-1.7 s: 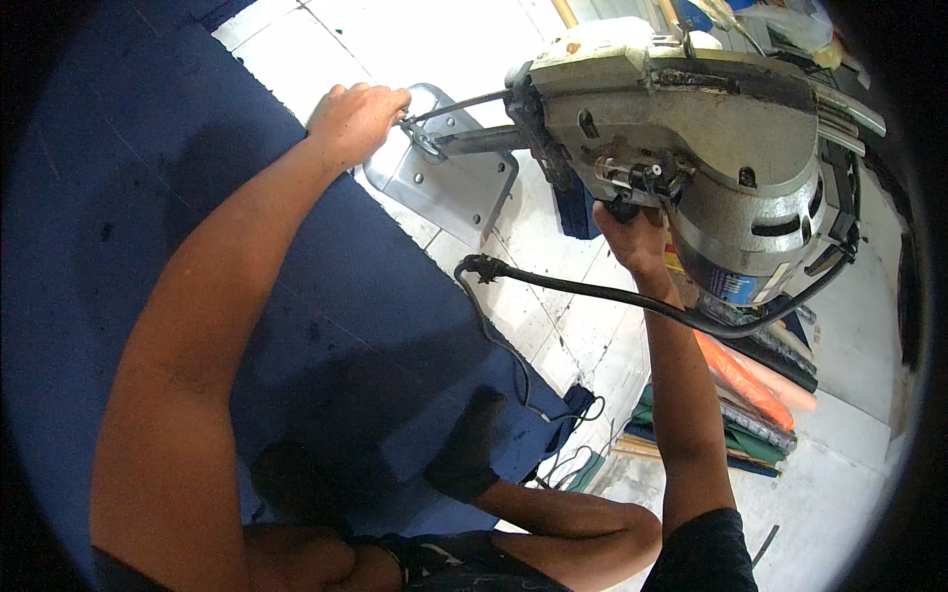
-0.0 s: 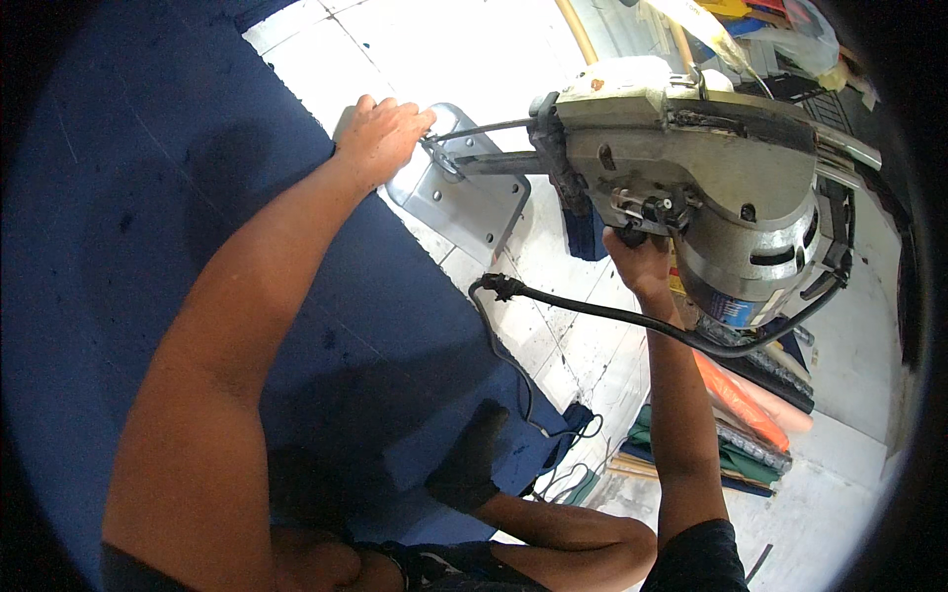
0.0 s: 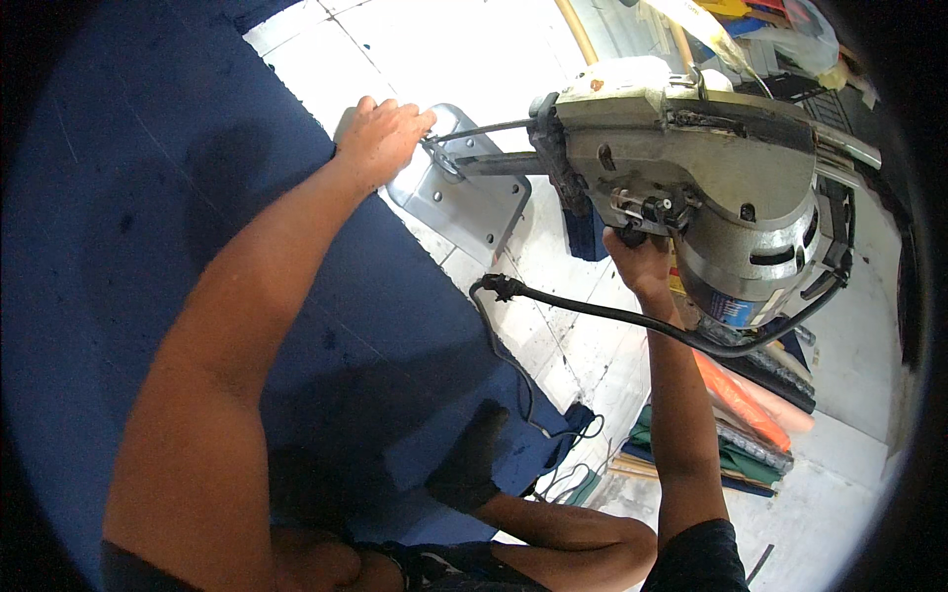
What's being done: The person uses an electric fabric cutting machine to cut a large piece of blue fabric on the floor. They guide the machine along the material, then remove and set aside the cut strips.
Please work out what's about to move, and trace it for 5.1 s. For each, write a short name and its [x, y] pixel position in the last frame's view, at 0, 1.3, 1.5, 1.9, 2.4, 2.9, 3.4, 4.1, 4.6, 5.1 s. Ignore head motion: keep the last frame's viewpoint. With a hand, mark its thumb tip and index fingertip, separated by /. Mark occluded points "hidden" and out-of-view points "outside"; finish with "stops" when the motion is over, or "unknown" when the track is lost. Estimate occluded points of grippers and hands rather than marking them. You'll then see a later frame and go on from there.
left hand: [404, 131]/[422, 126] [418, 131]/[436, 123] [414, 130]/[433, 124] [412, 132]/[427, 123] [414, 132]/[433, 120] [418, 132]/[431, 121] [412, 134]/[426, 123] [417, 134]/[421, 125] [483, 142]/[484, 95] [526, 144]/[527, 80]
right hand: [605, 232]/[617, 213] [601, 233]/[615, 215] [599, 234]/[613, 217] [600, 231]/[616, 210] [602, 229]/[614, 215] [600, 232]/[616, 209] [601, 233]/[616, 209] [602, 232]/[615, 214] [607, 226]/[620, 198] [609, 222]/[624, 194]

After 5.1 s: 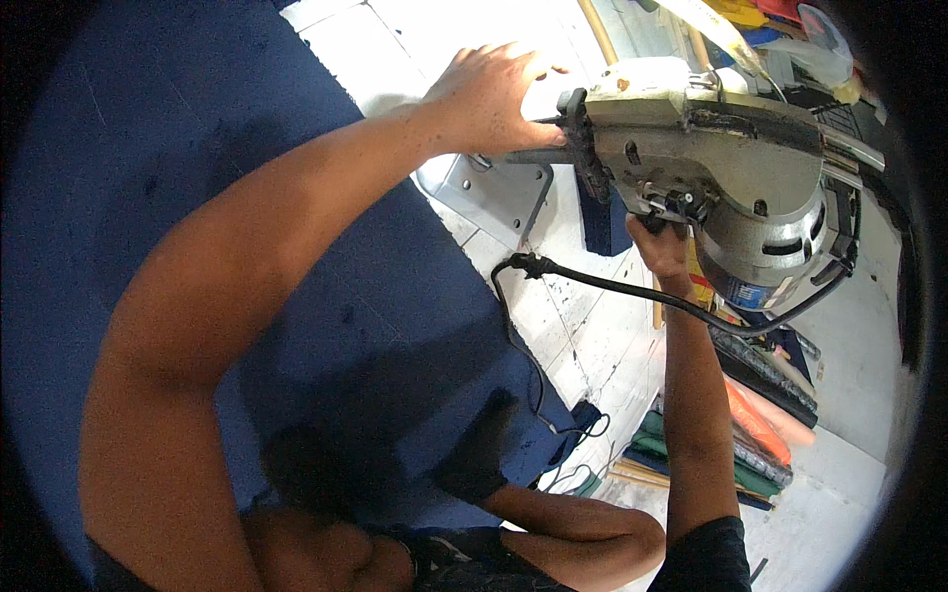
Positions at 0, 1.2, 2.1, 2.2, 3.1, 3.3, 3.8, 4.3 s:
electric fabric cutting machine: [693, 169] [697, 160] [700, 186] [695, 185] [702, 195] [685, 177] [681, 185] [658, 198]
left hand: [552, 132]/[555, 73] [520, 133]/[533, 80] [454, 129]/[456, 130] [448, 132]/[450, 130] [456, 130]/[456, 128] [439, 124]/[444, 124] [448, 133]/[450, 129] [443, 136]/[446, 138]
right hand: [625, 219]/[640, 193] [627, 218]/[642, 187] [627, 229]/[635, 201] [620, 224]/[628, 199] [627, 236]/[624, 215] [631, 216]/[630, 190] [626, 223]/[625, 195] [643, 225]/[622, 206]

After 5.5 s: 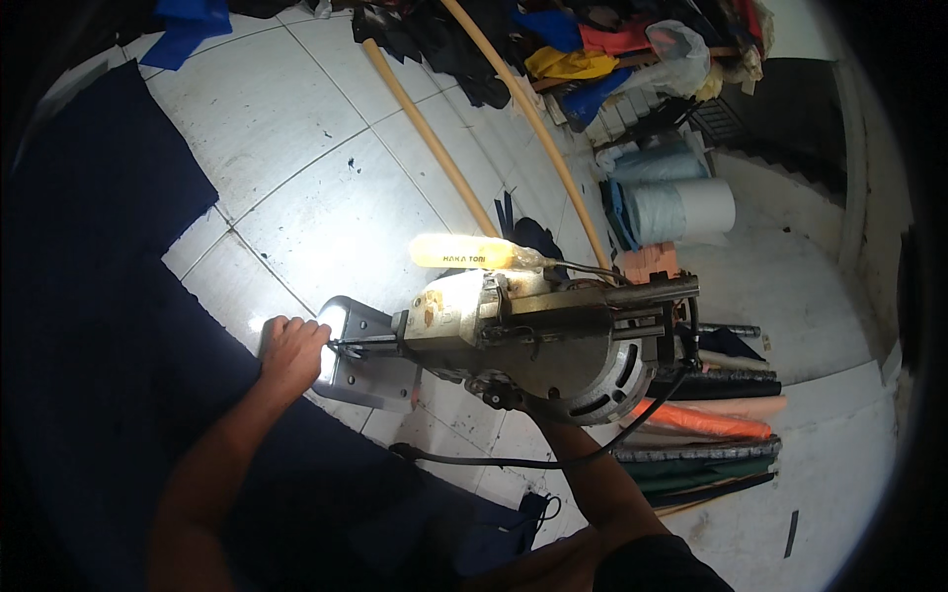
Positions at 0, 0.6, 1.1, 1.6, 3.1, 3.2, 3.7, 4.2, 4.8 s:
electric fabric cutting machine: [518, 348] [519, 344] [523, 344] [522, 344] [548, 329] [549, 331] [545, 332] stops
left hand: [315, 342]/[321, 342] [335, 342]/[338, 338] [350, 337]/[353, 334] [358, 339]/[359, 338] [360, 333]/[363, 333] [361, 333]/[364, 332] [360, 334]/[364, 333] [355, 335]/[359, 332] [351, 334]/[356, 332]
right hand: [494, 369]/[479, 362] [492, 370]/[478, 365] [491, 371]/[479, 368] [489, 371]/[479, 369] [520, 365]/[514, 356] [516, 366]/[508, 357] [510, 368]/[502, 351] [526, 344]/[516, 346] [517, 350]/[524, 354]

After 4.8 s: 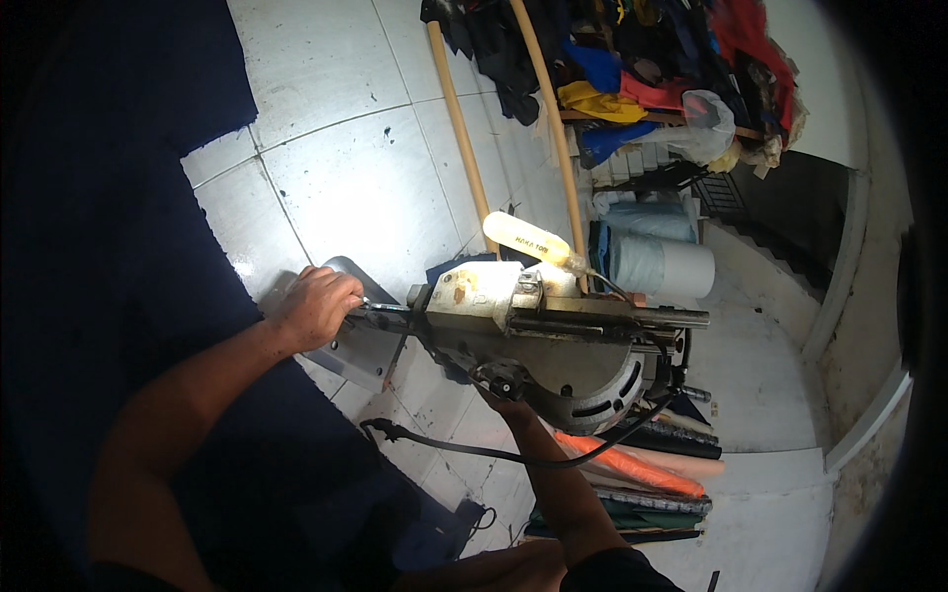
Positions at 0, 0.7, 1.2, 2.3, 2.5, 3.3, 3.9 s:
electric fabric cutting machine: [530, 342] [552, 331] [552, 333] [561, 334] [560, 334] [559, 338] [547, 344]
right hand: [499, 354]/[506, 359] [491, 361]/[504, 362] [489, 367]/[500, 341] [505, 354]/[506, 337] [504, 354]/[513, 334] [494, 361]/[495, 342] [480, 367]/[486, 350]

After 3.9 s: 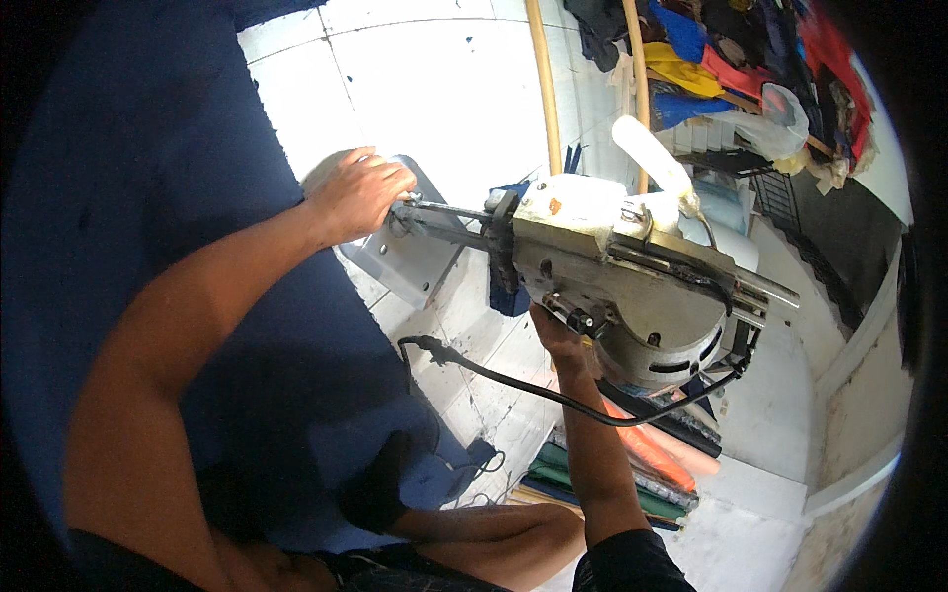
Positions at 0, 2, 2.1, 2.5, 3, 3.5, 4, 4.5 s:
electric fabric cutting machine: [610, 289] [588, 270] [585, 263] [595, 262] [604, 267] [603, 267] [606, 270] [587, 259]
left hand: [400, 196]/[405, 186] [582, 243]/[579, 228] [580, 241]/[578, 225] [586, 242]/[584, 228] [592, 248]/[591, 235] [589, 248]/[587, 238] [591, 246]/[585, 235] [598, 223]/[586, 213]
right hand: [532, 300]/[542, 283] [504, 293]/[519, 261] [503, 292]/[519, 259] [506, 285]/[526, 258] [514, 287]/[529, 265] [565, 281]/[547, 260] [525, 284]/[531, 268] [518, 287]/[535, 265]

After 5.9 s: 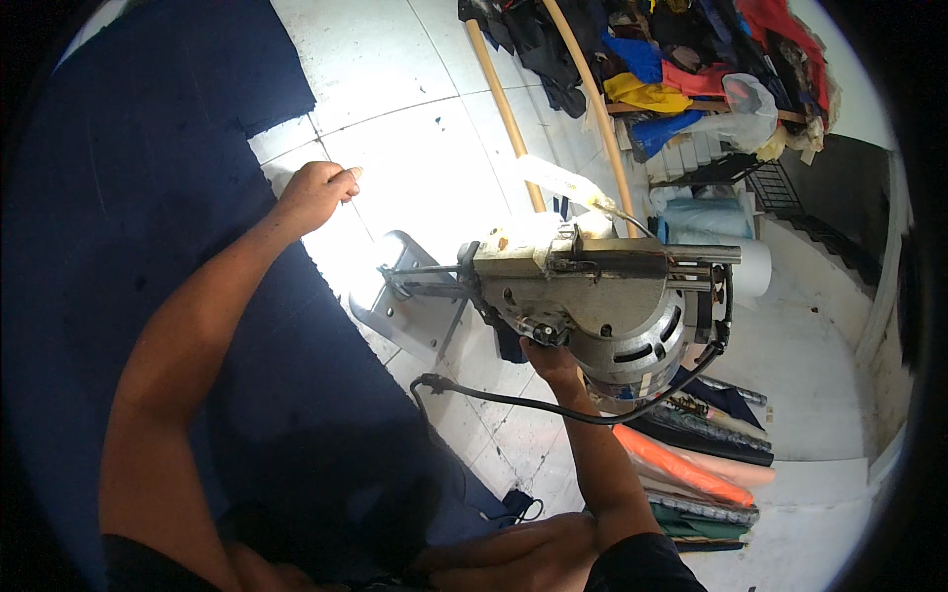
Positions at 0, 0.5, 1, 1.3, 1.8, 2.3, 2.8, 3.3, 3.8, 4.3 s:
electric fabric cutting machine: [578, 293] [583, 298] [587, 295] [595, 296] [595, 295] [589, 291] [581, 285] [561, 274] stops
left hand: [354, 181]/[350, 188] [327, 190]/[339, 172] [493, 265]/[557, 244] [515, 265]/[592, 262] [508, 274]/[588, 271] [530, 280]/[581, 265] [574, 269]/[564, 257] [610, 258]/[578, 237] [656, 242]/[631, 225] [654, 240]/[629, 215]
right hand: [528, 330]/[528, 310] [543, 328]/[536, 310] [534, 325]/[525, 310] [535, 324]/[531, 311] [515, 330]/[525, 308] [549, 327]/[527, 303] [506, 332]/[520, 294] [510, 317]/[513, 288] [494, 311]/[493, 278] [549, 282]/[512, 265]

